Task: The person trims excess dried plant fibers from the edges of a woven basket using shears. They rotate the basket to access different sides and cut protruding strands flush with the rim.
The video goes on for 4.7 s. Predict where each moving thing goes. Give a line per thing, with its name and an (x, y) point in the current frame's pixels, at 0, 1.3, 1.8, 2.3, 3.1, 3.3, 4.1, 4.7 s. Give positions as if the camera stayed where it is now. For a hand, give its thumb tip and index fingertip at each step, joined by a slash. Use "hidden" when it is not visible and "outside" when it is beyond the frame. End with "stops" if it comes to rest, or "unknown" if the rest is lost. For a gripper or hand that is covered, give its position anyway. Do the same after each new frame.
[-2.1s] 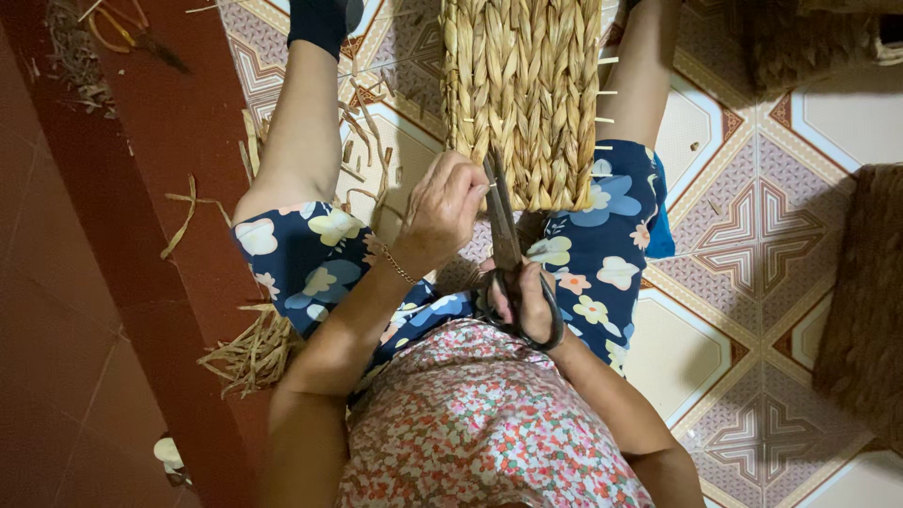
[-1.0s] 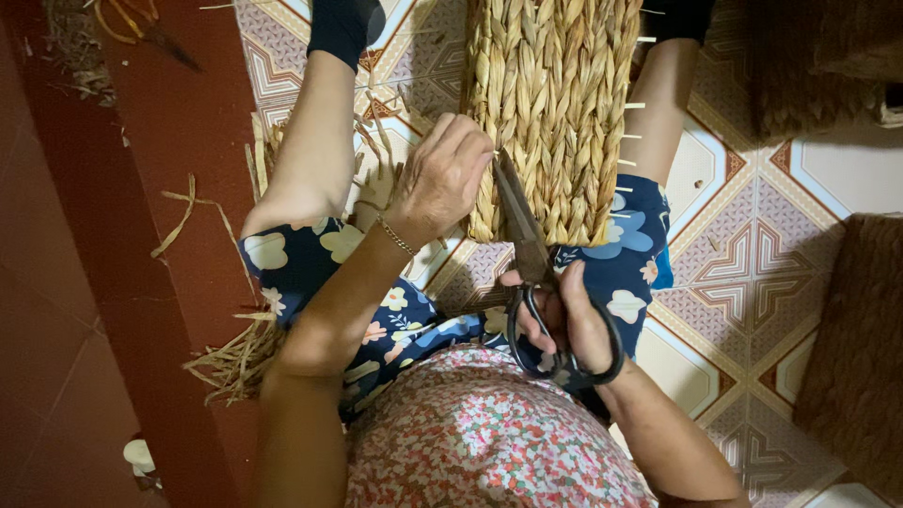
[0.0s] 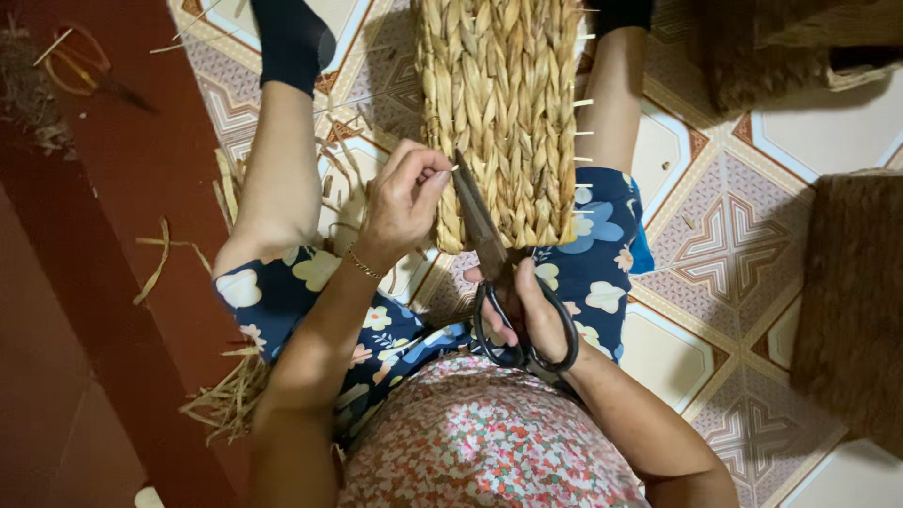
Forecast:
large black-handled shears: (497, 265) (649, 140) (653, 151) (653, 152) (616, 244) (602, 237) (590, 231) (595, 289)
left hand: (444, 173)/(442, 167) (468, 211)/(431, 177) (466, 212)/(432, 180) (465, 212)/(441, 177) (461, 196)/(447, 160) (461, 197)/(446, 162) (458, 202)/(440, 164) (530, 181)/(526, 180)
right hand: (529, 261)/(467, 274) (582, 172)/(619, 134) (583, 173)/(626, 143) (586, 170)/(625, 141) (614, 243)/(604, 226) (596, 258)/(588, 230) (594, 240)/(570, 234) (644, 300)/(558, 293)

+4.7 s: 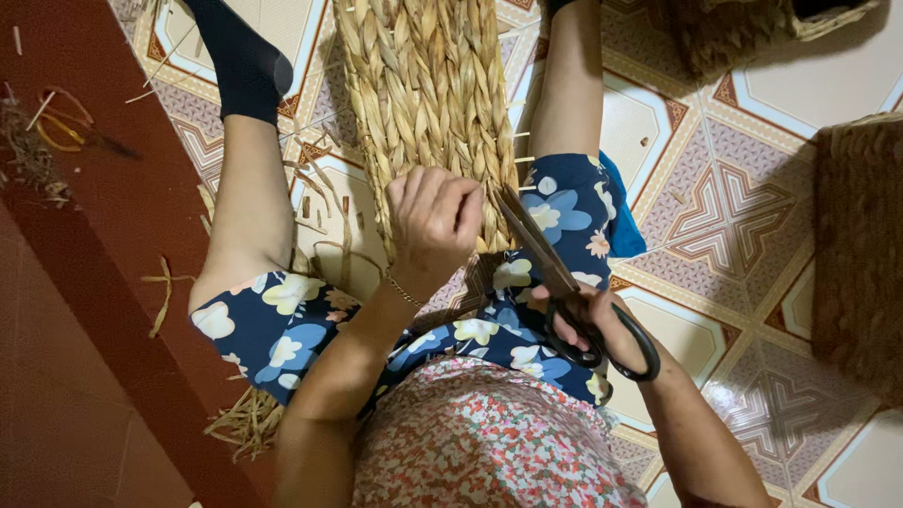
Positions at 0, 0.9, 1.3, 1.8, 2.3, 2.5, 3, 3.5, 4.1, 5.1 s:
woven basket with yellow wire frame: (427, 116) (431, 109) (425, 101) (404, 120) (342, 134) (345, 138) (344, 132) (409, 110) (406, 128) (418, 131)
large black-handled shears: (562, 285) (539, 275) (535, 287) (622, 250) (594, 266) (472, 214) stops
left hand: (479, 186)/(474, 186) (477, 195)/(467, 199) (352, 163)/(333, 142) (403, 203)/(341, 146) (274, 214)/(282, 208) (285, 214)/(292, 217) (265, 207)/(287, 200) (343, 191)/(365, 184) (313, 180)/(342, 167) (347, 187)/(349, 191)
right hand: (610, 291)/(533, 291) (589, 248)/(516, 278) (672, 257)/(582, 240) (632, 240)/(657, 235) (624, 256)/(648, 253) (637, 226)/(651, 212) (457, 182)/(469, 163) (496, 189)/(518, 143) (565, 206)/(573, 180) (656, 258)/(659, 248)

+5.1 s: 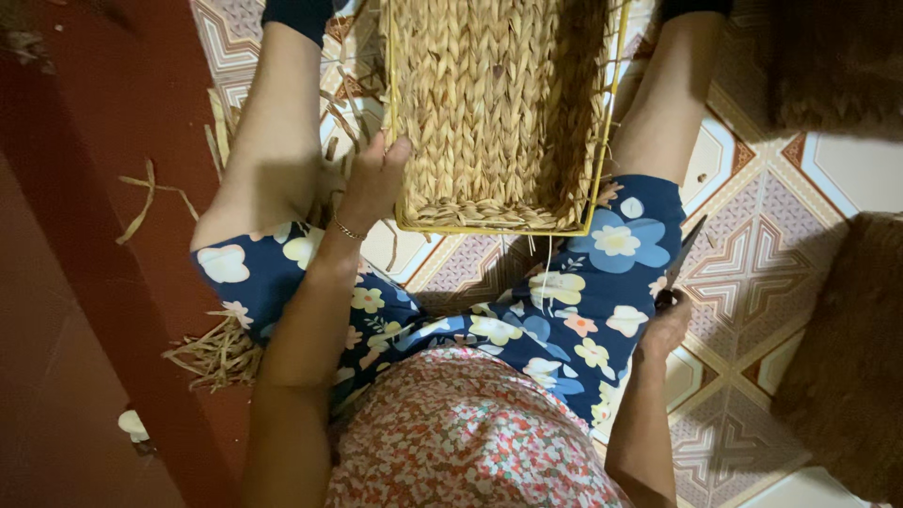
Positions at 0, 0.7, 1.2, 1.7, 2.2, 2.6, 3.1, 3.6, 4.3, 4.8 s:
woven basket with yellow wire frame: (501, 104) (505, 115) (490, 117) (504, 101) (564, 167) (552, 196) (545, 227) (539, 224) (558, 229) (538, 219)
left hand: (403, 140)/(400, 144) (378, 122)/(385, 128) (372, 102)/(390, 97) (385, 107)/(402, 99) (398, 202)/(409, 193) (401, 212)/(396, 186) (450, 198)/(486, 177) (428, 230)/(437, 201) (396, 230)/(392, 203) (331, 164)/(296, 127)
right hand: (669, 298)/(673, 289) (661, 295)/(674, 286) (593, 214)/(620, 179) (643, 167)/(649, 136) (730, 180)/(773, 127) (564, 276)/(575, 279) (499, 240)/(481, 210) (497, 247)/(473, 217) (528, 223)/(530, 186) (767, 139)/(733, 200)

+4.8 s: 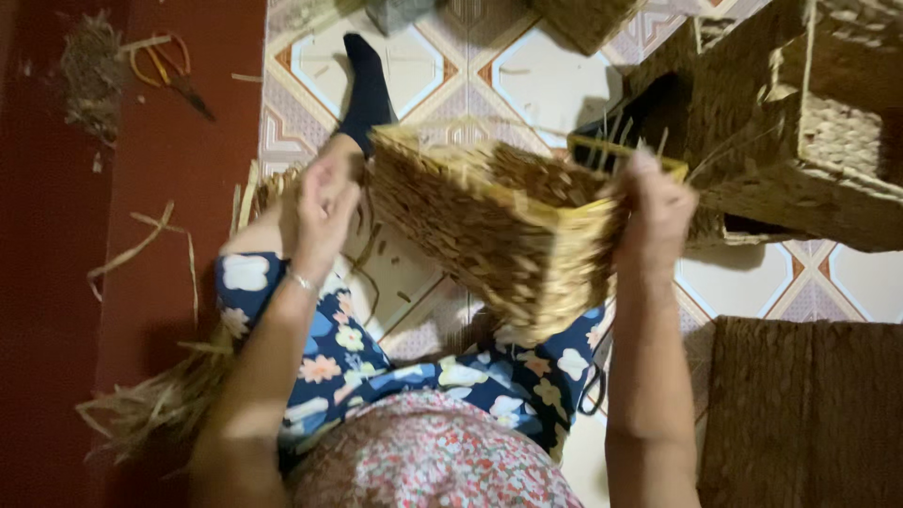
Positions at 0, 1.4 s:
woven basket with yellow wire frame: (511, 223) (493, 216)
left hand: (355, 185)/(332, 158) (567, 200)/(621, 183)
right hand: (639, 159)/(629, 199) (604, 228)/(622, 205)

